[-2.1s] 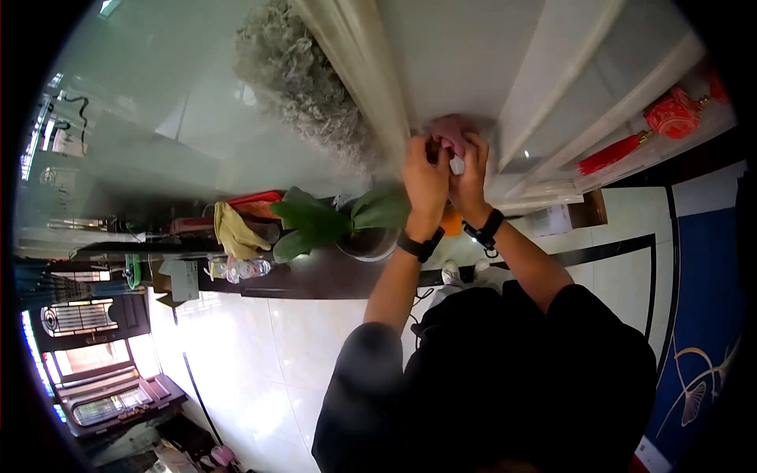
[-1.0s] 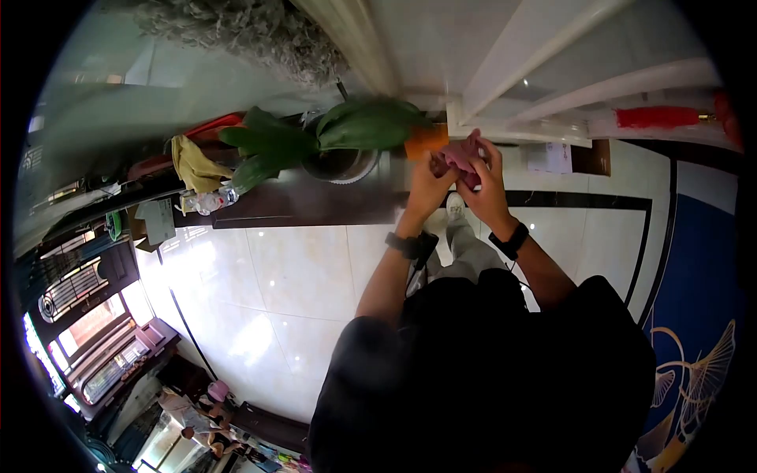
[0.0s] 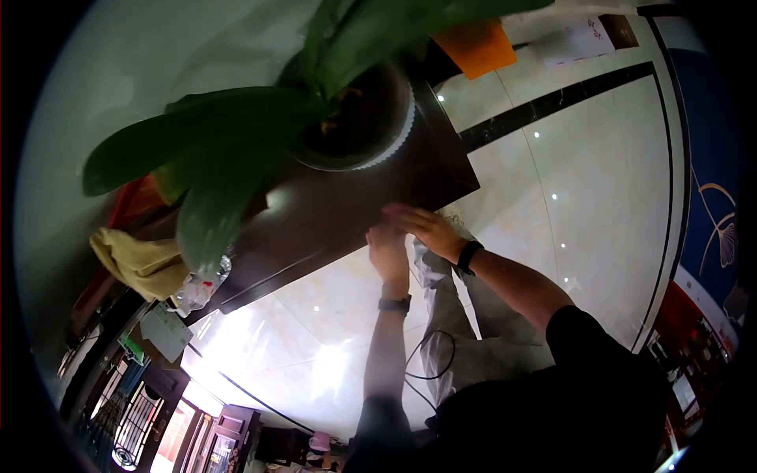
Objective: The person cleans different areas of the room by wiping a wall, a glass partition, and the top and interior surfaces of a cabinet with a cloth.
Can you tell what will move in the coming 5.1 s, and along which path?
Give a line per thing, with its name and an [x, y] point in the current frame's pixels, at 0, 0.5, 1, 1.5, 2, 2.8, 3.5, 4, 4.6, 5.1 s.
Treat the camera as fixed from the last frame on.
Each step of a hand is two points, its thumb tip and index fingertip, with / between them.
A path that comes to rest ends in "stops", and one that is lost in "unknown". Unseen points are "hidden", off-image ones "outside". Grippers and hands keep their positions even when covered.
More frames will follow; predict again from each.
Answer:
pink cloth: [395, 218] [441, 173] [404, 202] [456, 186] [440, 134] [439, 205] [347, 252] [269, 238] [325, 248] [245, 210]
left hand: [401, 231]/[393, 223] [441, 187]/[437, 173] [410, 218]/[405, 204] [455, 202]/[453, 184] [439, 151]/[433, 128] [441, 220]/[435, 203] [352, 264]/[353, 260] [272, 247]/[266, 238] [321, 262]/[316, 248] [248, 214]/[242, 205]
right hand: [407, 229]/[391, 216] [458, 186]/[447, 169] [426, 215]/[410, 201] [474, 197]/[461, 178] [450, 144]/[439, 122] [457, 212]/[441, 197] [358, 258]/[342, 248] [270, 235]/[269, 228] [341, 254]/[330, 242] [241, 206]/[238, 199]

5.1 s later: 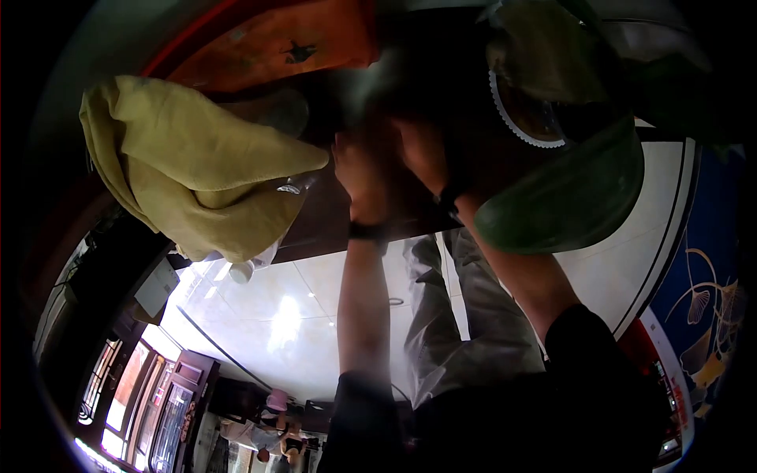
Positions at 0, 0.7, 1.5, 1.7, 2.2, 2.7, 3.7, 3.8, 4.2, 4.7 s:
pink cloth: [382, 132] [417, 205] [429, 118] [421, 195] [349, 143] [399, 204] outside hidden hidden hidden
left hand: [377, 139]/[373, 125] [416, 216]/[410, 205] [413, 130]/[411, 118] [418, 207]/[418, 197] [341, 162]/[337, 149] [402, 220]/[398, 211] outside unknown
right hand: [387, 125]/[379, 114] [435, 217]/[421, 202] [447, 131]/[435, 108] [439, 206]/[420, 188] [353, 153]/[342, 136] [421, 212]/[401, 196] unknown

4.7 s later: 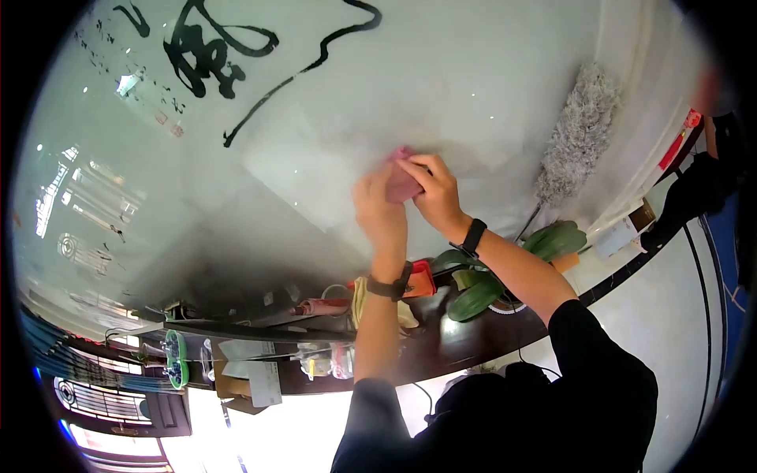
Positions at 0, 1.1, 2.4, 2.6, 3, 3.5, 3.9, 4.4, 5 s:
pink cloth: [402, 179] [442, 136] [493, 121] [478, 155] [417, 126] [428, 168] [375, 156] [383, 188] [425, 280]
left hand: [388, 192]/[389, 167] [426, 154]/[434, 122] [471, 130]/[484, 104] [462, 168]/[469, 139] [398, 142]/[404, 108] [409, 181]/[416, 154] [359, 177]/[359, 142] [375, 195]/[369, 173] [424, 290]/[419, 274]
right hand: [417, 183]/[401, 160] [455, 138]/[442, 118] [501, 131]/[496, 102] [488, 160]/[480, 139] [430, 128]/[421, 103] [439, 168]/[428, 153] [390, 155]/[374, 133] [396, 185]/[381, 171] [438, 284]/[426, 270]

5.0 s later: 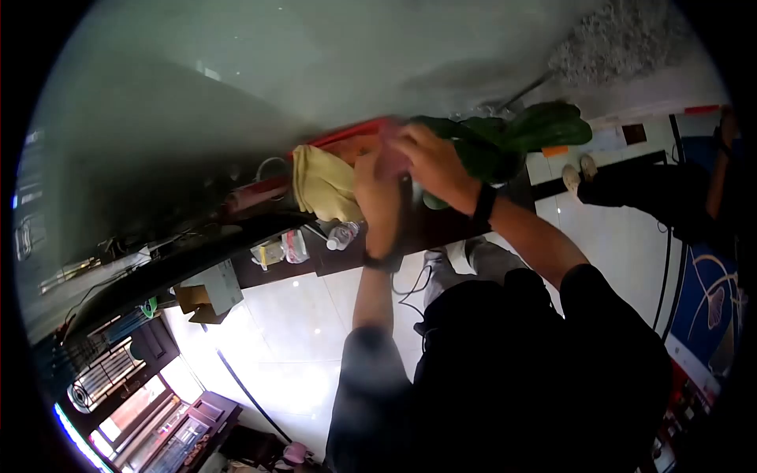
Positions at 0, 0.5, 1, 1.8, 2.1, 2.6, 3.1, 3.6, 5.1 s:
pink cloth: [392, 154] [435, 231] [446, 235] [448, 234] [448, 233] [449, 236] [446, 239] [427, 261] [422, 219]
left hand: [389, 169]/[382, 145] [436, 239]/[431, 230] [447, 247]/[441, 237] [443, 284]/[439, 268] [449, 282]/[447, 270] [438, 298]/[436, 290] [422, 307]/[420, 301] [421, 301]/[419, 296] [415, 205]/[413, 199]
right hand: [410, 159]/[392, 140] [436, 239]/[432, 224] [452, 240]/[445, 231] [455, 237]/[454, 225] [452, 238]/[454, 227] [453, 236]/[455, 232] [456, 239]/[457, 233] [433, 259]/[430, 258] [427, 216]/[426, 212]

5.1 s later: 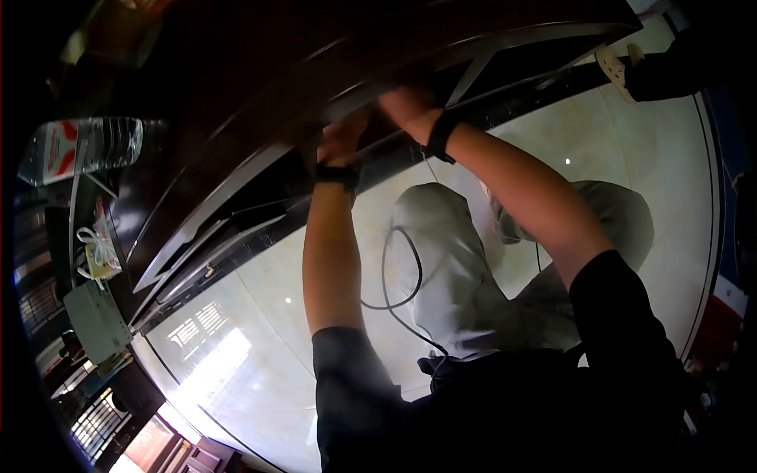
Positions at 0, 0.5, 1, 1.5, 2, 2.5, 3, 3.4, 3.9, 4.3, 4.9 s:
pink cloth: [369, 116] [356, 142] [408, 135] [470, 136] [493, 88] [497, 65] [503, 75] [507, 84] [513, 95] [477, 61] hidden
left hand: [350, 97]/[343, 85] [363, 143]/[355, 135] [410, 136]/[409, 122] [463, 143]/[462, 134] [490, 101]/[484, 94] [482, 42]/[477, 43] [470, 77]/[456, 67] [454, 43]/[440, 28] [507, 86]/[497, 83] [469, 54]/[459, 41] [471, 49]/[449, 30]
right hand: [370, 85]/[369, 82] [370, 136]/[371, 132] [424, 136]/[421, 123] [478, 135]/[467, 118] [496, 96]/[491, 83] [505, 48]/[502, 54] [458, 71]/[449, 72] [479, 24]/[475, 20] [507, 82]/[508, 78] [477, 50]/[471, 41] [440, 36]/[431, 22]

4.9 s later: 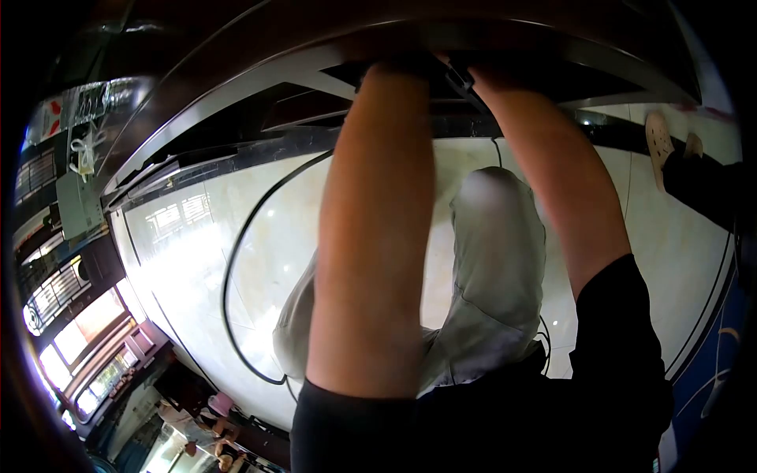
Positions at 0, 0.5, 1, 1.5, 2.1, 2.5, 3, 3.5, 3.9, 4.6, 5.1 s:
pink cloth: hidden hidden [420, 71] [448, 110] [512, 113] [431, 103] [461, 111] [427, 116] [421, 119] [312, 135] [342, 150]
left hand: [439, 43]/[424, 14] [432, 46]/[397, 16] [472, 71]/[459, 58] [442, 111]/[432, 99] [495, 111]/[493, 107] [419, 112]/[415, 111] [457, 127]/[444, 112] [418, 133]/[409, 116] [402, 143]/[397, 132] [301, 134]/[300, 120] [335, 159]/[331, 142]
right hand: [417, 19]/[412, 0] [406, 29]/[401, 9] [453, 52]/[449, 32] [437, 100]/[441, 88] [504, 113]/[511, 113] [426, 109]/[429, 107] [454, 103]/[464, 99] [415, 106]/[421, 99] [415, 121]/[424, 114] [319, 137]/[316, 133] [343, 160]/[343, 148]

